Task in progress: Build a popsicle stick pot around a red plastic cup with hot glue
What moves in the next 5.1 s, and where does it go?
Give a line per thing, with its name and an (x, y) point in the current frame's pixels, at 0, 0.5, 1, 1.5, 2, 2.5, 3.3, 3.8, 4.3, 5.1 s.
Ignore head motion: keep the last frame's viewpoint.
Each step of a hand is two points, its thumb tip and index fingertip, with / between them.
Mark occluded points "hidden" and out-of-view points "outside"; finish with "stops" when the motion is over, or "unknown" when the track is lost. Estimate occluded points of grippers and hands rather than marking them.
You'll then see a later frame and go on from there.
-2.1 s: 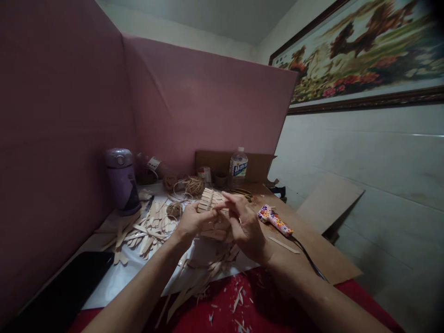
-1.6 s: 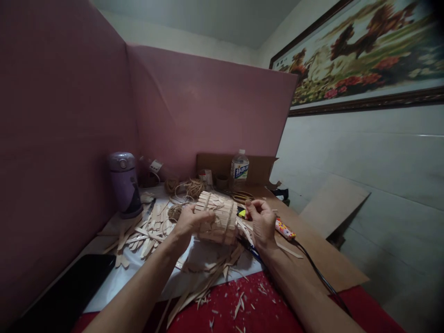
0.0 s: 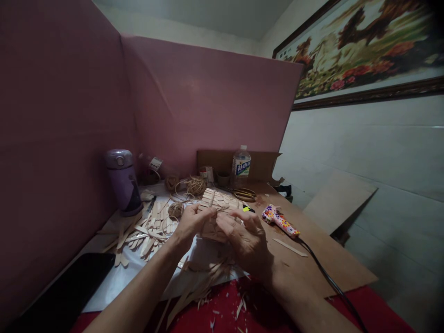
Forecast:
right hand: (227, 232)/(213, 220) (231, 230)/(221, 216) (232, 224)/(225, 208) (231, 223)/(224, 207) (230, 224)/(224, 208) (231, 223)/(224, 208) (242, 218)/(234, 206) (238, 225)/(231, 212) (237, 226)/(229, 215) (235, 226)/(225, 215)

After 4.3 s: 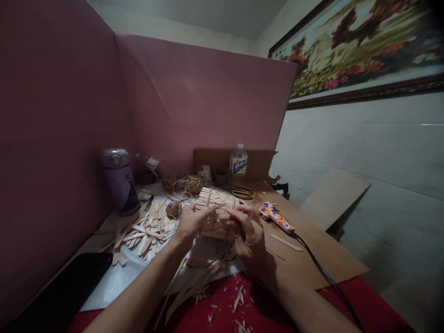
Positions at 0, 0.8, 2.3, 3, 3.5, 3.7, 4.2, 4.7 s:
left hand: (218, 208)/(215, 208) (218, 208)/(216, 207) (201, 197)/(205, 201) (219, 212)/(218, 202) (222, 211)/(217, 204) stops
right hand: (234, 223)/(226, 212) (232, 222)/(222, 212) (243, 212)/(225, 213) (242, 216)/(224, 216) (247, 213)/(225, 217) (244, 210)/(233, 209) (235, 213)/(232, 218) (231, 220)/(226, 226)

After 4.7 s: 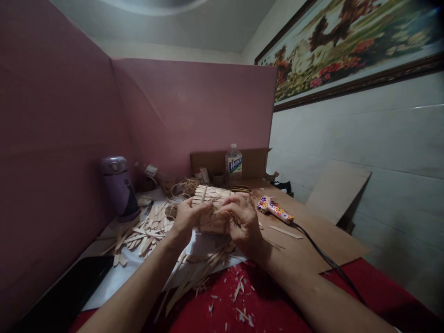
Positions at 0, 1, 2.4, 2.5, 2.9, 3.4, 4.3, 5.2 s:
right hand: (224, 210)/(220, 217) (222, 213)/(216, 218) (224, 207)/(222, 203) (221, 208)/(222, 199) (221, 207)/(222, 197) (219, 205)/(221, 199) (218, 206)/(221, 198) (221, 208)/(219, 209)

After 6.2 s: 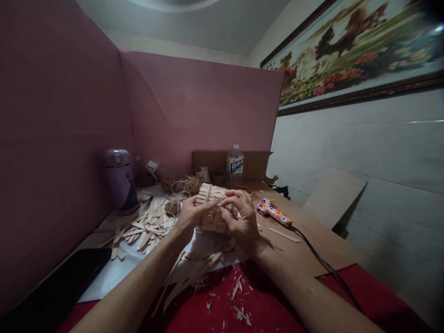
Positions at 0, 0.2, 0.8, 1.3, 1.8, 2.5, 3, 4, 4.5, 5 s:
floral hot glue gun: (273, 211) (273, 211) (273, 211) (273, 211) (273, 211) (270, 209) (265, 208) (249, 205) stops
left hand: (218, 203)/(216, 197) (220, 205)/(217, 198) (222, 211)/(218, 199) stops
right hand: (223, 207)/(221, 208) (223, 207)/(221, 207) (223, 207)/(221, 207) (225, 208)/(222, 207) (229, 206)/(224, 207) (272, 208)/(274, 212) unknown

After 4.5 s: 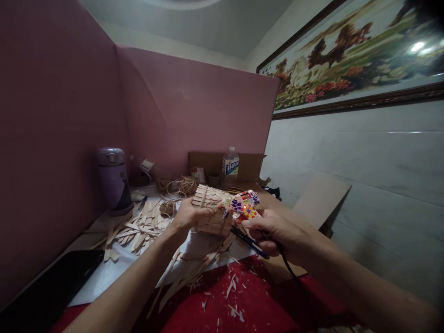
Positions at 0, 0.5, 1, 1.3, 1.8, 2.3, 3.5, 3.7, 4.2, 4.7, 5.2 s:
floral hot glue gun: (246, 207) (244, 208) (243, 210) (243, 210) (244, 211) (243, 213) (243, 213) (243, 213) (247, 211) (262, 216) (269, 218)
right hand: (242, 224)/(256, 229) (243, 226)/(259, 229) (242, 227)/(260, 230) (240, 226)/(259, 230) (240, 228)/(257, 234) (238, 229)/(250, 234) (238, 229)/(242, 230) (238, 227)/(248, 233) (241, 225)/(252, 229) unknown

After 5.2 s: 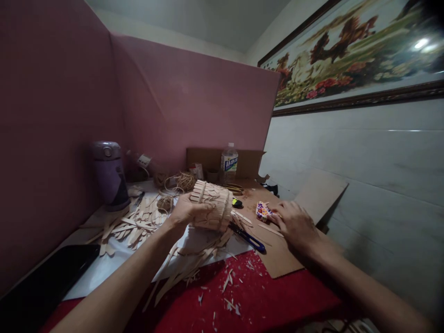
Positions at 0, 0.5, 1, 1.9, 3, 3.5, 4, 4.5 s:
right hand: (272, 215)/(272, 213) (272, 225)/(267, 229) (231, 193)/(226, 197) (233, 197)/(229, 201) (233, 196)/(230, 200) (234, 198)/(228, 201) (236, 201)/(228, 201) (234, 196)/(229, 200)

